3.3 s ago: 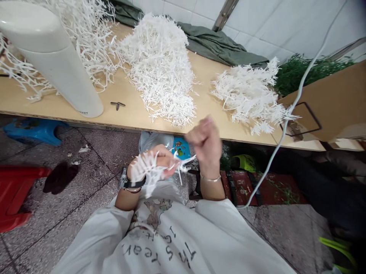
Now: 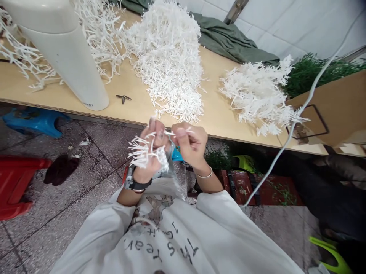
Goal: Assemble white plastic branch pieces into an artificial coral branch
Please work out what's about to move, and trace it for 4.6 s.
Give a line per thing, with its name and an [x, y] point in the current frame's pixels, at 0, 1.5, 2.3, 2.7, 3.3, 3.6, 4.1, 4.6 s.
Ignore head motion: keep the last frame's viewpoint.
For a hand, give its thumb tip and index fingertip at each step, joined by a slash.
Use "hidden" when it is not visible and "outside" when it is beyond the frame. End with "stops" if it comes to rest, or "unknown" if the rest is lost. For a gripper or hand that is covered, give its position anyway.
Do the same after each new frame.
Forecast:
white plastic coral branch: [149, 150] [184, 142] [199, 167] [174, 171] [164, 140] [166, 138] [168, 153] [178, 160]
left hand: [160, 126]/[165, 136] [186, 147]/[189, 137] [198, 156]/[192, 159] [165, 152]/[159, 157] [159, 119]/[166, 132] [162, 119]/[167, 129] [161, 120]/[151, 146] [160, 124]/[157, 152]
right hand: [174, 130]/[172, 144] [199, 131]/[197, 151] [230, 129]/[212, 153] [305, 107]/[262, 122] [197, 104]/[188, 119] [193, 125]/[185, 131] [175, 141]/[180, 153] [248, 118]/[239, 131]

